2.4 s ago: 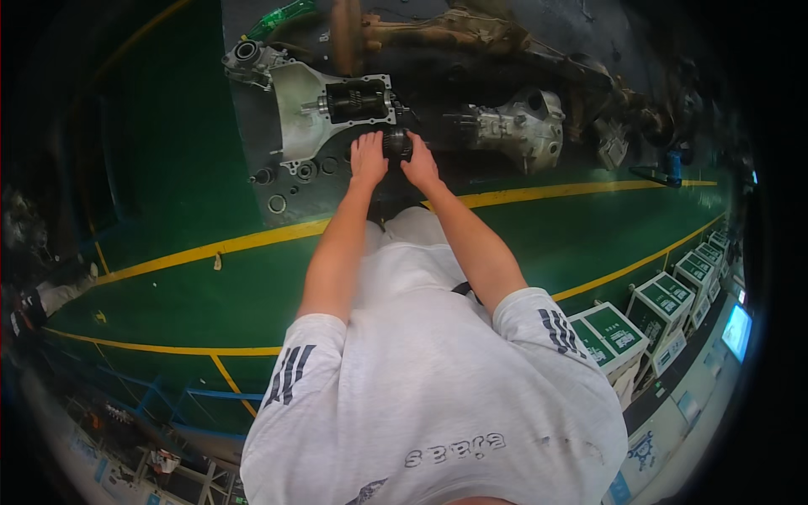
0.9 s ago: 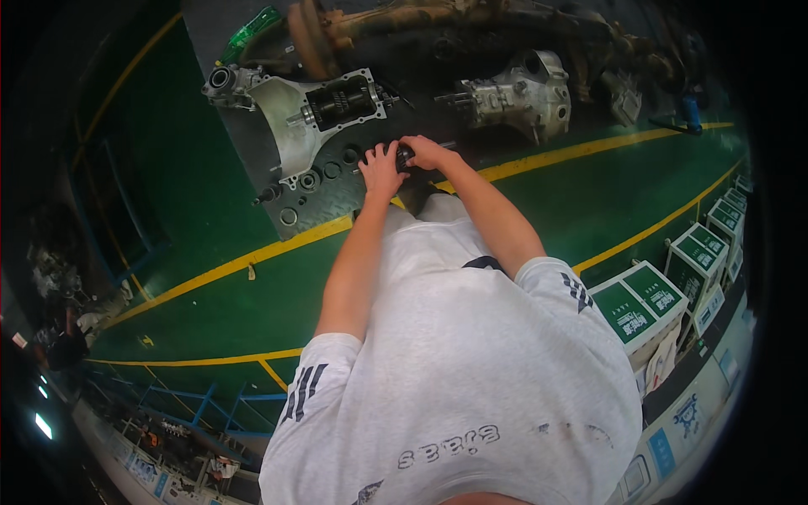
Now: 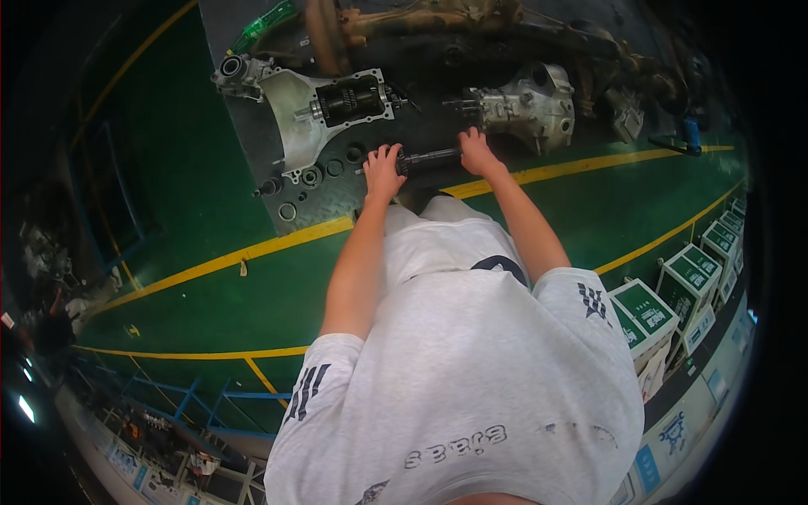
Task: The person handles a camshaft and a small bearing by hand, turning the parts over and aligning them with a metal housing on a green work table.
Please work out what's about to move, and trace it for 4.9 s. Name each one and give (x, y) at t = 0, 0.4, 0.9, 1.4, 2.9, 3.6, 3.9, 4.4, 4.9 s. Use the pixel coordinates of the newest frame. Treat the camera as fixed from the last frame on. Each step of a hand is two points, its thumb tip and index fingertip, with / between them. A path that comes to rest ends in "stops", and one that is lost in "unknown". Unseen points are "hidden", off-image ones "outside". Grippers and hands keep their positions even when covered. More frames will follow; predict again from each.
small ball bearing: (468, 139) (450, 128) stops
dark toothed gear: (403, 163) (405, 167) (406, 164) (417, 163) (477, 153) (432, 138) (420, 131) (412, 132) (412, 132)
right hand: (464, 152)/(461, 134) (441, 133)/(453, 116) (414, 173)/(398, 145) (421, 173)/(414, 143) (471, 161)/(472, 139) (430, 130)/(435, 121) (414, 126)/(419, 117) (397, 160)/(394, 144) (400, 170)/(398, 155)

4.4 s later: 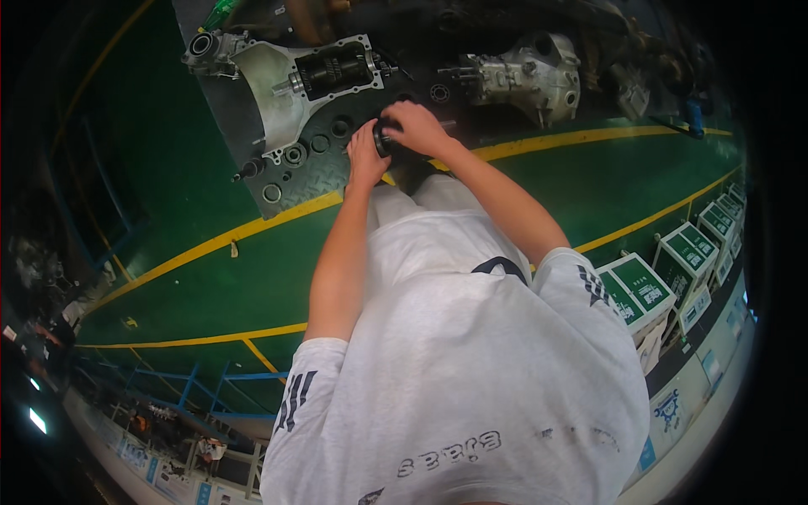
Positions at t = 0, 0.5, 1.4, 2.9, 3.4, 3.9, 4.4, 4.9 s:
small metal sleeve ring: hidden hidden (392, 137) (453, 120) hidden hidden hidden hidden
right hand: (389, 130)/(385, 114) (392, 141)/(390, 125) (403, 146)/(400, 129) (457, 127)/(455, 112) (404, 108)/(410, 93) (407, 106)/(409, 97) (397, 137)/(393, 124) (436, 129)/(433, 119)

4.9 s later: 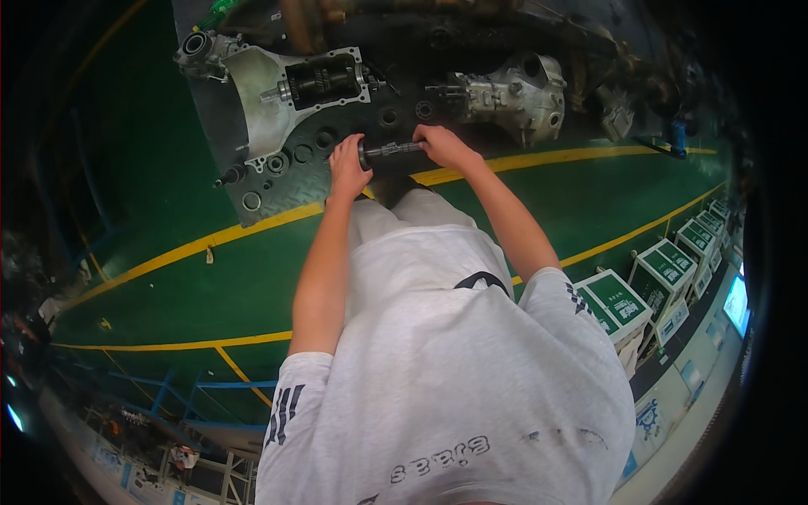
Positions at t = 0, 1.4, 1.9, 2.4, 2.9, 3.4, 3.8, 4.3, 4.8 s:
small metal sleeve ring: hidden (426, 143) (400, 149) hidden hidden hidden hidden hidden hidden
left hand: (369, 165)/(362, 131) (376, 170)/(362, 131) (372, 171)/(360, 132) (369, 168)/(353, 129) (368, 171)/(357, 131) (374, 172)/(357, 137) (376, 172)/(360, 136) (377, 172)/(373, 145) (377, 173)/(374, 145)
right hand: (418, 145)/(416, 136) (424, 148)/(420, 137) (401, 154)/(397, 142) (378, 155)/(374, 142) (377, 157)/(372, 141) (382, 156)/(379, 139) (380, 163)/(378, 150) (383, 163)/(384, 151) (447, 152)/(454, 150)

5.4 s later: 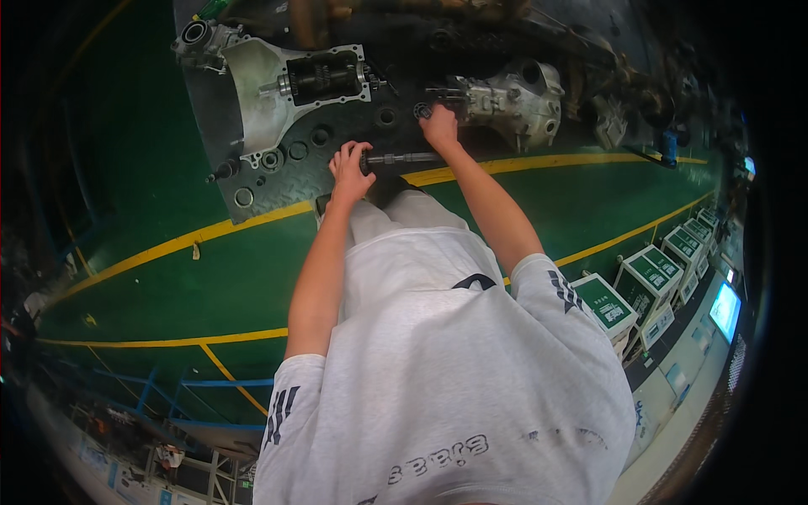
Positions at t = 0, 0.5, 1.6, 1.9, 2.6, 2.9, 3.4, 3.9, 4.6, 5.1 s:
small metal sleeve ring: hidden hidden (430, 155) (399, 152) (376, 157) hidden hidden hidden hidden hidden
right hand: (421, 114)/(431, 108) (421, 112)/(430, 101) (412, 154)/(418, 150) (391, 152)/(396, 147) (370, 158)/(373, 165) (378, 158)/(374, 140) (368, 152)/(374, 140) (385, 125)/(388, 110) (383, 129)/(386, 115) (405, 99)/(394, 106)

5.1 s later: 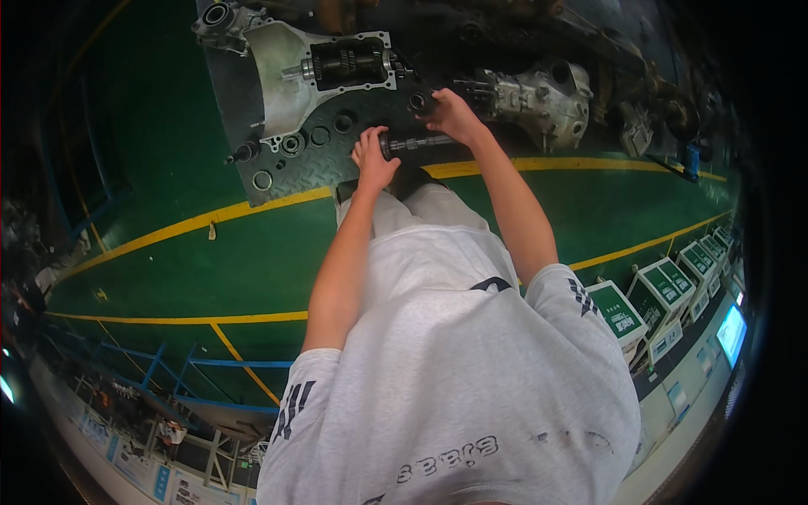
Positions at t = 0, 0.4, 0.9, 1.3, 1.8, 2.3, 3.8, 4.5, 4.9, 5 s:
dark toothed gear: (423, 104) (443, 104) (482, 137) (466, 137) (454, 138) (416, 142) (395, 149) stops
right hand: (430, 89)/(419, 96) (441, 100)/(438, 97) (483, 128)/(471, 120) (470, 133)/(450, 124) (465, 127)/(448, 119) (424, 139)/(418, 137) (398, 139)/(398, 148) (396, 163)/(394, 143) (397, 157)/(392, 126) (395, 160)/(395, 131)

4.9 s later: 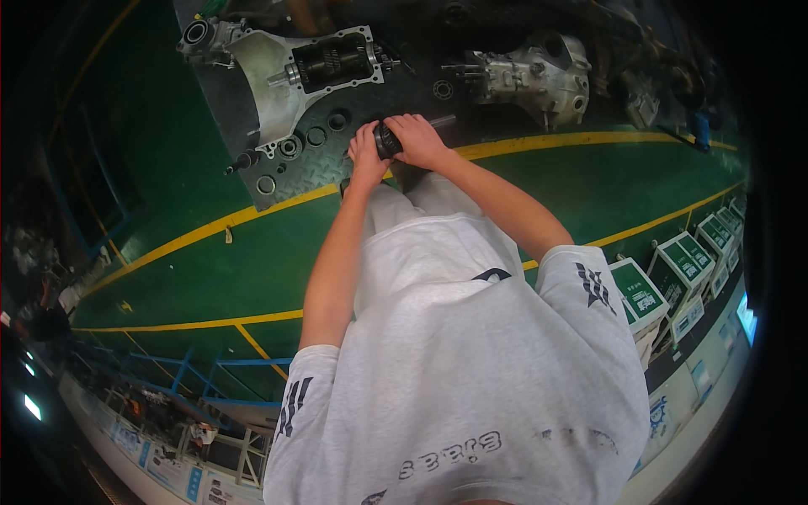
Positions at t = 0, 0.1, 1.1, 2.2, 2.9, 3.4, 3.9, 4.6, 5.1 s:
dark toothed gear: (389, 139) (390, 139) (392, 141) (414, 138) (391, 142) (391, 144) (390, 145) (412, 139) (436, 136)
right hand: (397, 148)/(389, 118) (396, 152)/(393, 123) (401, 141)/(400, 130) (416, 151)/(414, 120) (397, 148)/(394, 133) (404, 148)/(401, 132) (404, 149)/(393, 132) (414, 147)/(412, 132) (434, 144)/(432, 130)

